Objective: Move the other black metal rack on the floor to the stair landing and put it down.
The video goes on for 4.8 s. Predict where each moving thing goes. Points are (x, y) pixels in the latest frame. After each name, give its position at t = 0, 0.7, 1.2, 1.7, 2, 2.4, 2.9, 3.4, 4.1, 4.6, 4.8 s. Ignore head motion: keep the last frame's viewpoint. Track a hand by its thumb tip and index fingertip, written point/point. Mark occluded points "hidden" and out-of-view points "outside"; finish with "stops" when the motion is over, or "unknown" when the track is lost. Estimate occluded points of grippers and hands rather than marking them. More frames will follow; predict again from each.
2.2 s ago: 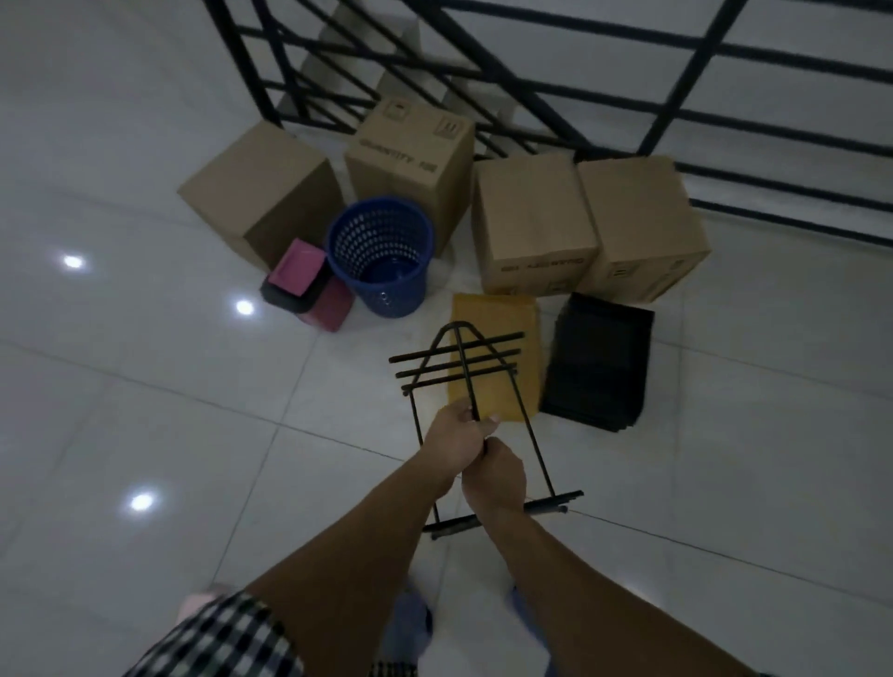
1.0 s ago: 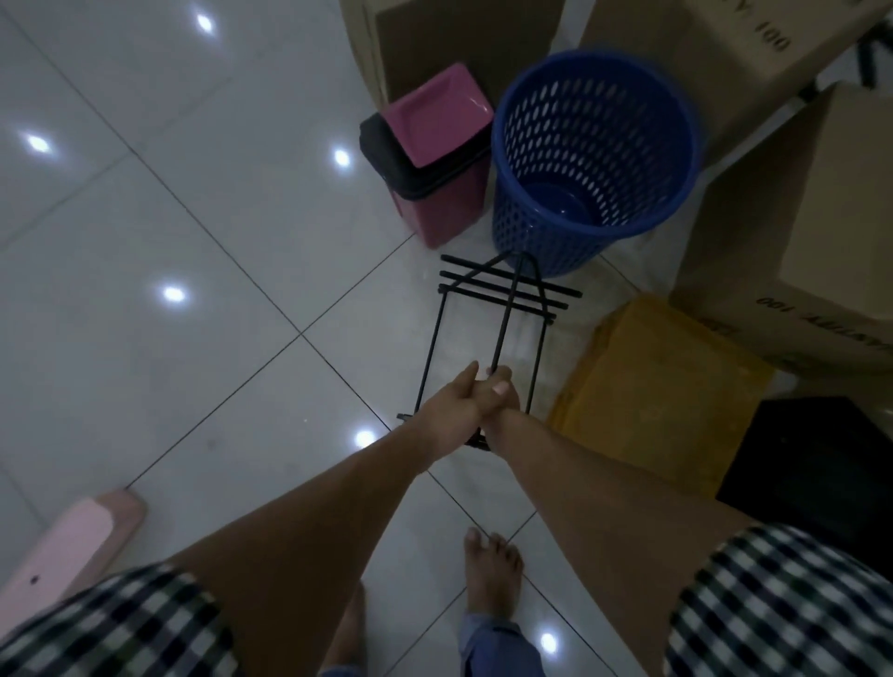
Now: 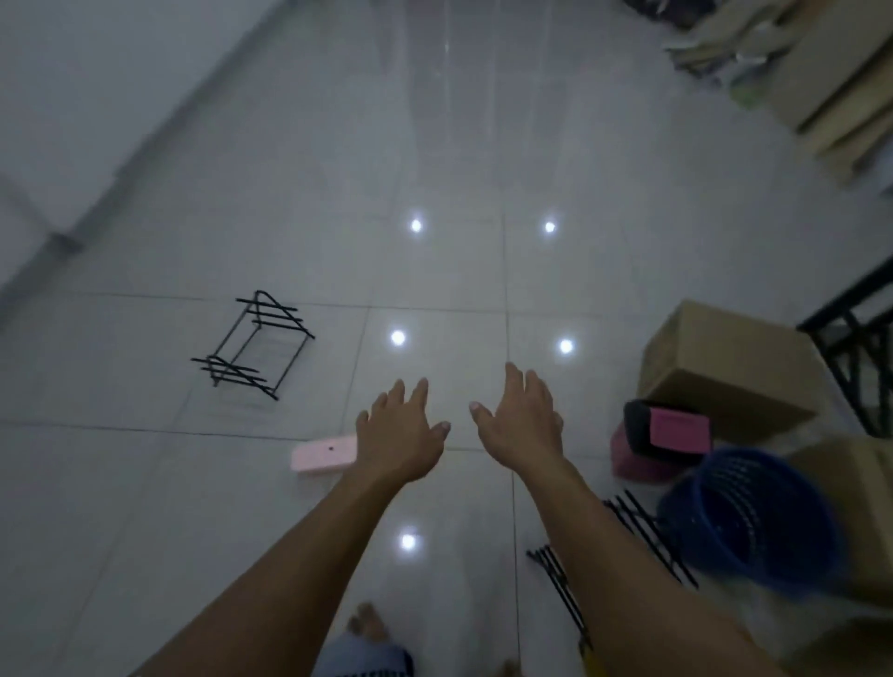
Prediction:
black metal rack: (255, 345) (255, 345) (255, 345) (255, 345) (255, 345) (255, 345) (255, 345) (255, 345) (239, 334) (175, 301) (202, 301)
left hand: (448, 416)/(418, 370) (260, 251)/(227, 224) (293, 175)/(257, 163) (229, 167)/(195, 166) (190, 132)/(156, 130) (131, 119)/(92, 120) (96, 189)/(62, 211) (214, 296)/(206, 321) (242, 283)/(240, 305) (182, 220)/(183, 227) (202, 221)/(204, 220)
right hand: (474, 398)/(515, 360) (277, 254)/(312, 216) (316, 171)/(331, 141) (247, 160)/(255, 139) (208, 127)/(217, 107) (149, 112)/(151, 94) (106, 179)/(88, 178) (208, 293)/(196, 299) (217, 317)/(229, 312) (153, 256)/(173, 255) (184, 253)/(205, 253)

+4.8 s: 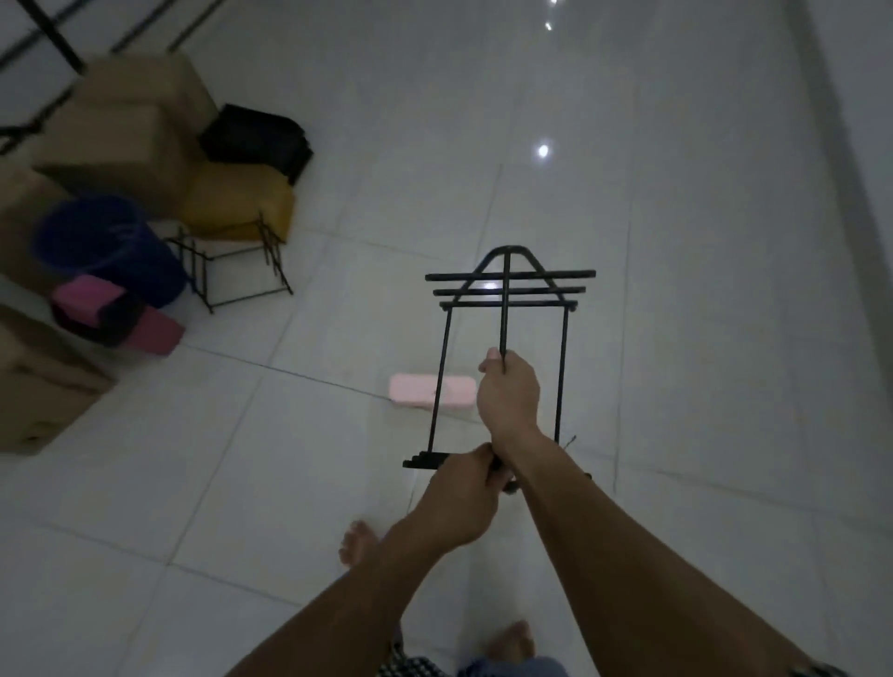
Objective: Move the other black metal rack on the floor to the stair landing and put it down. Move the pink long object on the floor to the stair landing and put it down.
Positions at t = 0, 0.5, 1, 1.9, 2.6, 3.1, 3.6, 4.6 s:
black metal rack: (502, 366) (307, 265) (211, 215) (309, 155) (334, 228) (332, 242) (328, 239) (317, 237)
left hand: (507, 460)/(509, 476) (263, 330)/(267, 349) (147, 238)/(160, 246) (262, 127)/(268, 120) (315, 198)/(320, 204) (308, 215)/(310, 217) (304, 205)/(304, 207) (362, 182)/(372, 159)
right hand: (499, 349)/(479, 366) (251, 237)/(243, 256) (137, 182)/(130, 195) (258, 101)/(252, 102) (307, 184)/(308, 187) (307, 201)/(311, 201) (296, 190)/(310, 194) (373, 194)/(401, 194)

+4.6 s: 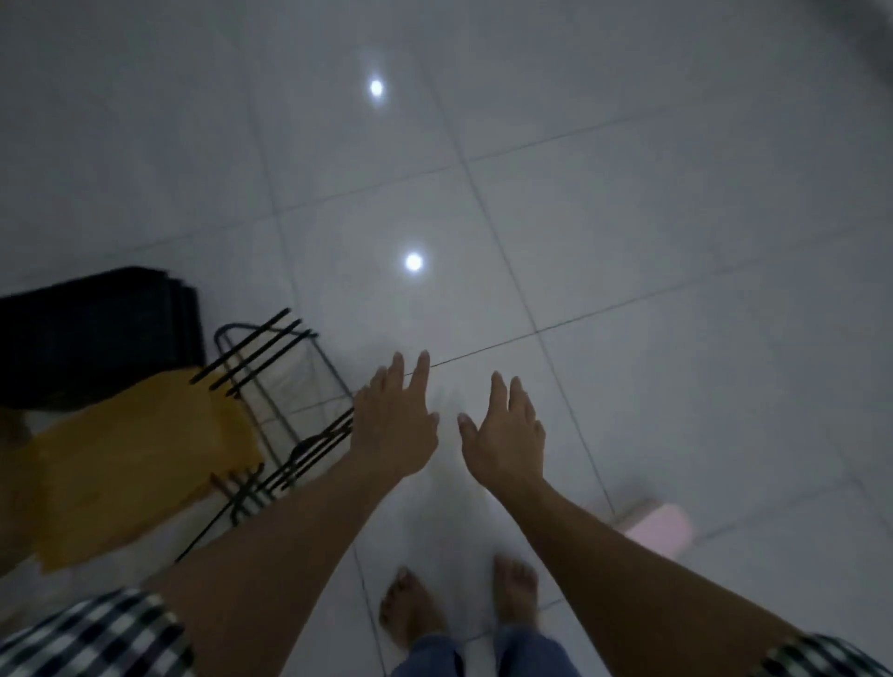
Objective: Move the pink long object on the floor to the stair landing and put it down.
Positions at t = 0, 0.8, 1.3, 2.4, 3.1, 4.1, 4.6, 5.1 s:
long pink case: (656, 533) (656, 533) (641, 552) outside outside (82, 9) (243, 263) (247, 299)
left hand: (438, 405)/(419, 346) (675, 562)/(661, 511) (627, 570)/(620, 548) outside outside (58, 5)/(66, 30) (255, 268)/(241, 266) (266, 289)/(250, 292)
right hand: (464, 409)/(503, 371) (700, 592)/(731, 592) (638, 567)/(646, 577) outside outside outside/(97, 5) (246, 241)/(238, 253) (258, 289)/(244, 290)

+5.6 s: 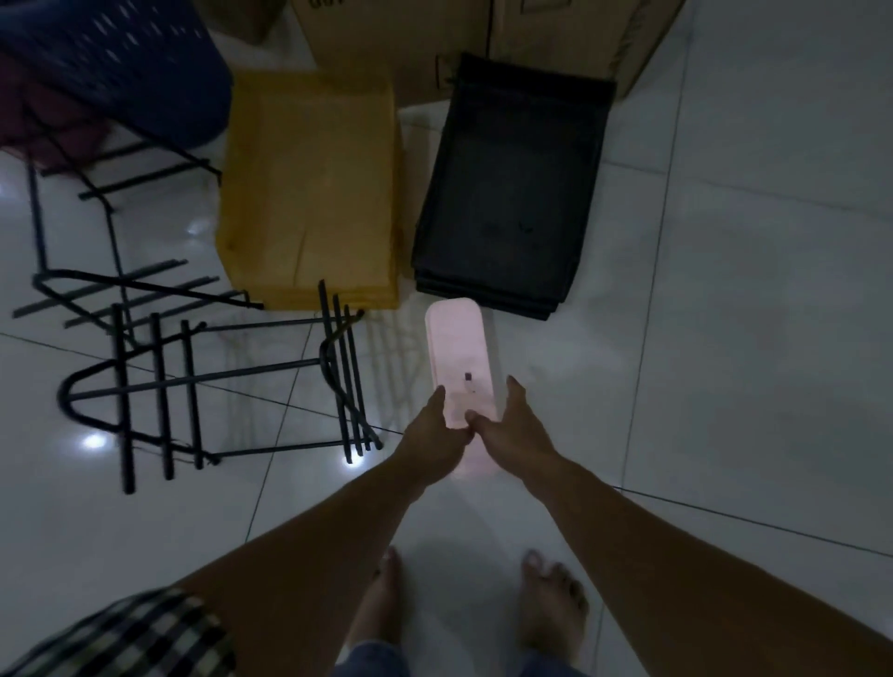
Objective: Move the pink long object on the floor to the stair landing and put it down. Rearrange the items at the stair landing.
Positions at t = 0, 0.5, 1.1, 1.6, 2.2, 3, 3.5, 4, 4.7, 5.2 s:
long pink case: (463, 384) (458, 410) (458, 410) hidden hidden hidden hidden hidden hidden hidden

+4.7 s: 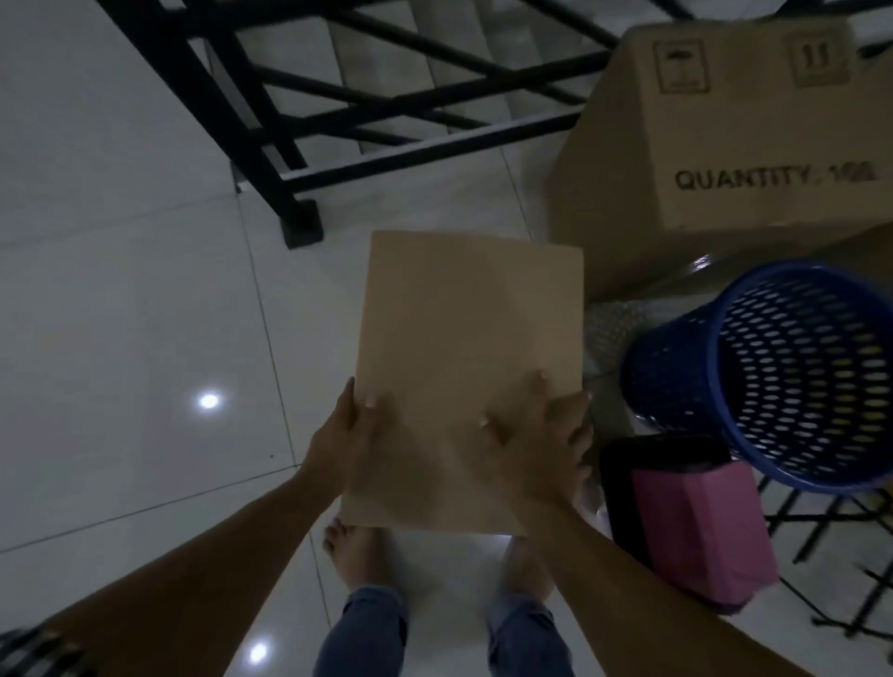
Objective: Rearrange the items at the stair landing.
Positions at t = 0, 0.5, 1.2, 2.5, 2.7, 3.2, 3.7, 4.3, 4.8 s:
taped cardboard box: (467, 380) (462, 367) (413, 289) (410, 288) (418, 280) (450, 288) (442, 248) (439, 231) (446, 218)
left hand: (376, 392)/(355, 375) (365, 370)/(357, 360) (361, 296)/(314, 256) (352, 347)/(305, 364) (367, 359)/(311, 329) (418, 400)/(351, 311) (426, 358)/(351, 272) (430, 340)/(360, 256) (530, 303)/(495, 246)
right hand: (484, 416)/(547, 373) (475, 401)/(549, 354) (453, 326)/(510, 294) (474, 268)/(512, 230) (479, 280)/(517, 235) (492, 368)/(558, 291) (491, 317)/(540, 248) (496, 303)/(536, 240) (585, 295)/(638, 237)

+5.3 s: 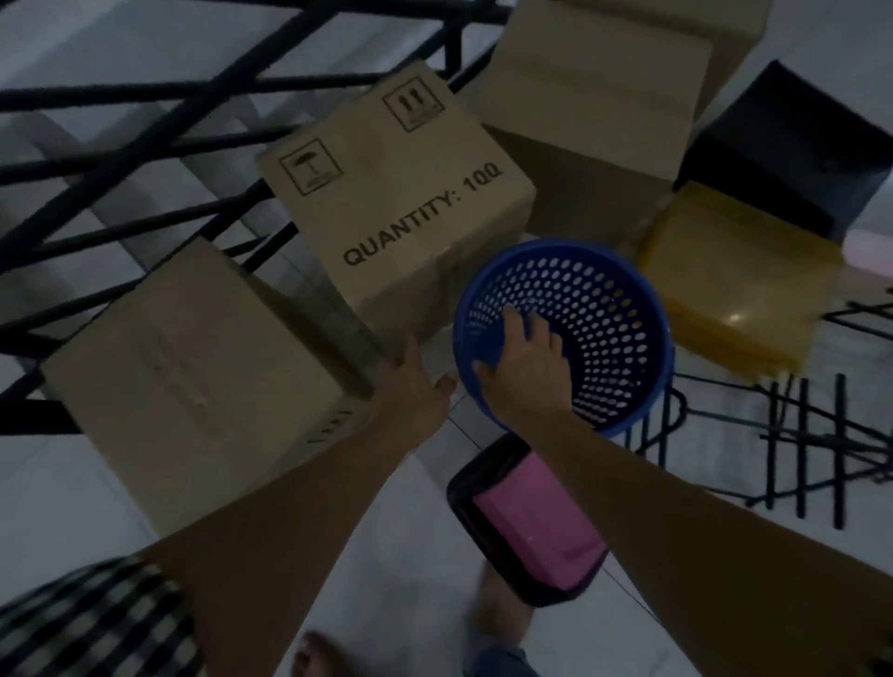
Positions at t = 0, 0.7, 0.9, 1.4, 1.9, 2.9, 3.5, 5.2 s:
printed cardboard box: (398, 202) (398, 202) (398, 202) (398, 202) (398, 202) (398, 202) (398, 202) (384, 243)
blue plastic basket: (562, 339) (547, 336) (550, 336) (566, 357) (556, 366) (579, 511) (607, 544) (607, 544)
small pink and black bin: (530, 519) (530, 519) (530, 519) (499, 541) (535, 585) outside outside hidden
left hand: (457, 365)/(408, 329) (492, 391)/(497, 375) (498, 391)/(498, 377) (497, 398)/(499, 391) (408, 504)/(389, 492) (526, 613)/(485, 571) (468, 413)/(425, 393) unknown
right hand: (479, 358)/(513, 302) (616, 420)/(663, 381) (613, 417)/(675, 426) (508, 517)/(546, 488) (595, 553)/(594, 545) outside (630, 433)/(672, 424) (435, 180)/(489, 185)

